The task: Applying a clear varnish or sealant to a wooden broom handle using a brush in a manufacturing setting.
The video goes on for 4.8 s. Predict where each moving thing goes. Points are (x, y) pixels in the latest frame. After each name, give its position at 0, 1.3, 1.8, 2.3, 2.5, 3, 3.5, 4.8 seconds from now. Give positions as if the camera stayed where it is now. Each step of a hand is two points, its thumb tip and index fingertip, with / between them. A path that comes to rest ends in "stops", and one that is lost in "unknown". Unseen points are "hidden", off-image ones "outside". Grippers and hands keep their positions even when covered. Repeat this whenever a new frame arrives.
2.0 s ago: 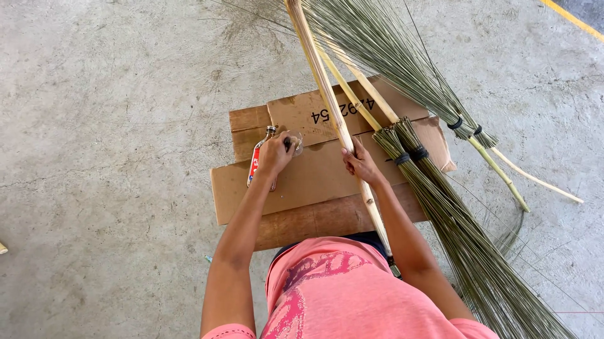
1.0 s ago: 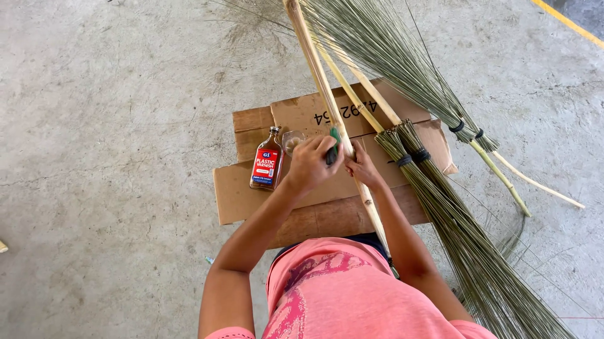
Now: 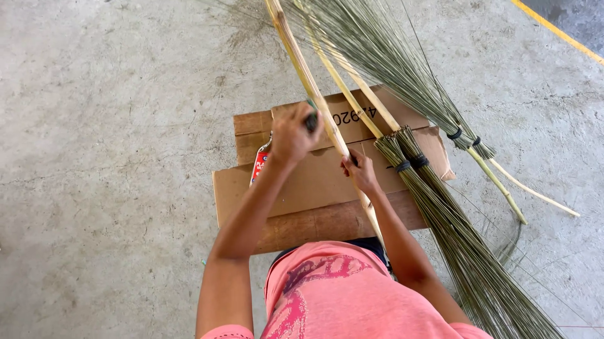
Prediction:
green and black paintbrush: (311, 116) (321, 139) (326, 142) (325, 149) (300, 115) (282, 80) (314, 128) (316, 136)
left hand: (321, 117)/(313, 119) (330, 139)/(321, 141) (335, 142)/(328, 145) (333, 148)/(329, 154) (314, 124)/(308, 131) (296, 89)/(290, 93) (312, 117)/(305, 128) (329, 139)/(319, 146)
right hand: (342, 156)/(342, 151) (341, 145)/(334, 145) (345, 141)/(337, 139) (345, 141)/(337, 139) (338, 151)/(334, 140) (336, 151)/(333, 142) (338, 158)/(339, 149) (349, 139)/(339, 143)

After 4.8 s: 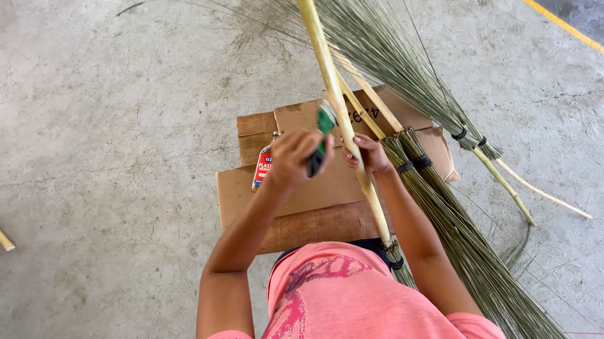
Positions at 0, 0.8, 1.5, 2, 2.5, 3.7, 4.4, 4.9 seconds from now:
grass broom with wooden handle: (347, 133) (338, 128) (350, 133) (351, 131) (340, 132) stops
green and black paintbrush: (322, 135) (321, 138) (299, 128) (290, 145) (293, 148) (317, 130) (291, 99) (290, 108)
left hand: (334, 138)/(325, 144) (342, 142)/(330, 138) (311, 129)/(304, 123) (299, 141)/(290, 141) (300, 147)/(294, 144) (329, 133)/(321, 132) (307, 114)/(299, 109) (304, 123)/(298, 123)
right hand: (355, 139)/(345, 143) (368, 133)/(342, 133) (367, 185)/(365, 192) (367, 176)/(364, 190) (355, 166)/(350, 177) (338, 161)/(342, 167) (344, 156)/(341, 165) (346, 161)/(344, 161)

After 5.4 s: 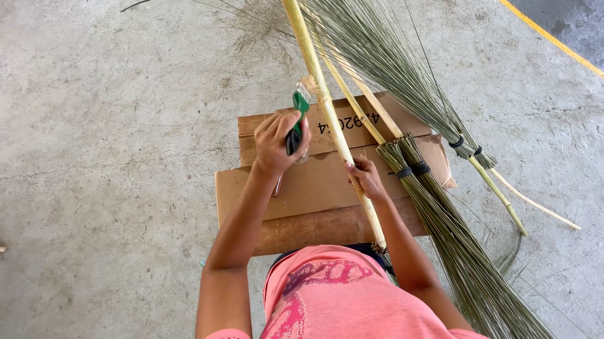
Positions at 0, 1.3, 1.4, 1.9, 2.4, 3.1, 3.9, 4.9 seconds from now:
green and black paintbrush: (298, 113) (290, 105) (271, 90) (299, 96) (324, 134) (312, 112) (320, 148) (301, 127)
left hand: (310, 126)/(304, 127) (301, 104)/(294, 105) (290, 93)/(283, 97) (318, 100)/(304, 101) (339, 136)/(325, 141) (327, 114)/(318, 114) (329, 146)/(319, 155) (314, 128)/(302, 138)

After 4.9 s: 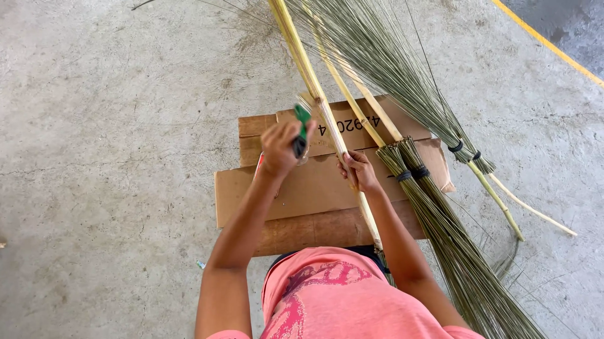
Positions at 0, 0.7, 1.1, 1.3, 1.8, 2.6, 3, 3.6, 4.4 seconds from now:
green and black paintbrush: (302, 126) (304, 133) (313, 151) (294, 124) (285, 124) (316, 151) (325, 155) (313, 144) (298, 148)
left hand: (315, 128)/(303, 137) (312, 129)/(303, 139) (322, 150)/(313, 156) (306, 129)/(298, 137) (293, 127)/(289, 136) (321, 147)/(313, 155) (326, 147)/(318, 162) (323, 144)/(314, 156) (306, 149)/(301, 145)
right hand: (347, 152)/(338, 157) (346, 152)/(337, 156) (337, 169)/(336, 155) (336, 166)/(338, 158) (340, 162)/(337, 158) (349, 157)/(339, 160) (347, 154)/(341, 158) (345, 155)/(337, 157) (342, 166)/(349, 161)

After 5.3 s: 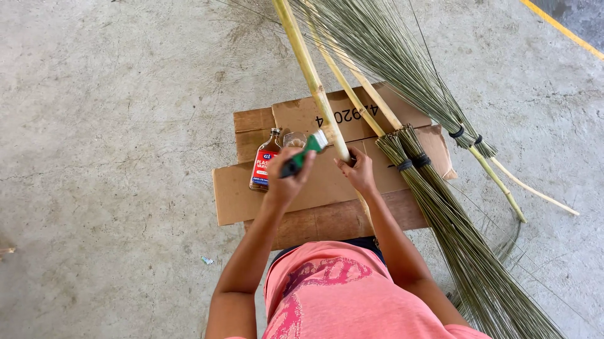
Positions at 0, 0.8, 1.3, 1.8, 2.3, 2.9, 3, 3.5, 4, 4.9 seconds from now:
green and black paintbrush: (306, 153) (297, 123) (296, 116) (302, 129) (303, 135) (307, 136) (305, 140) (312, 152) (310, 149) (303, 133)
left hand: (310, 153)/(301, 153) (311, 123)/(302, 134) (306, 113)/(299, 125) (316, 126)/(308, 136) (313, 128)/(307, 137) (312, 132)/(305, 133) (310, 142)/(308, 138) (313, 156)/(313, 147) (315, 155)/(313, 150) (307, 141)/(305, 138)
right hand: (335, 161)/(342, 152) (335, 164)/(340, 154) (337, 159)/(338, 151) (343, 149)/(334, 149) (337, 160)/(336, 155) (338, 156)/(335, 157) (339, 155)/(335, 155) (334, 166)/(335, 153) (334, 167)/(334, 154) (338, 161)/(334, 156)

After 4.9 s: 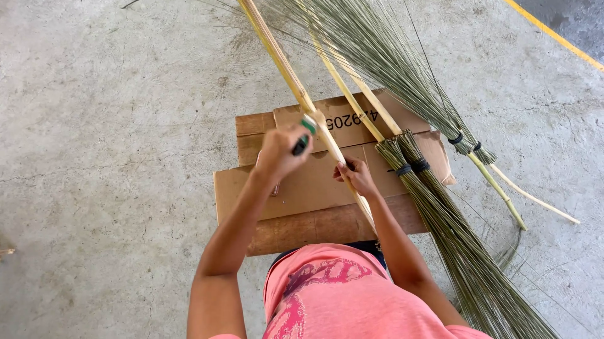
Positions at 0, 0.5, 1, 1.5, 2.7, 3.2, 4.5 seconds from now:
green and black paintbrush: (305, 134) (302, 128) (299, 124) (313, 146) (306, 133) (304, 139) (325, 168)
left hand: (309, 141)/(306, 138) (310, 142)/(308, 139) (310, 135)/(308, 132) (320, 150)/(318, 150) (312, 138)/(311, 137) (311, 145)/(309, 142) (325, 170)/(324, 166)

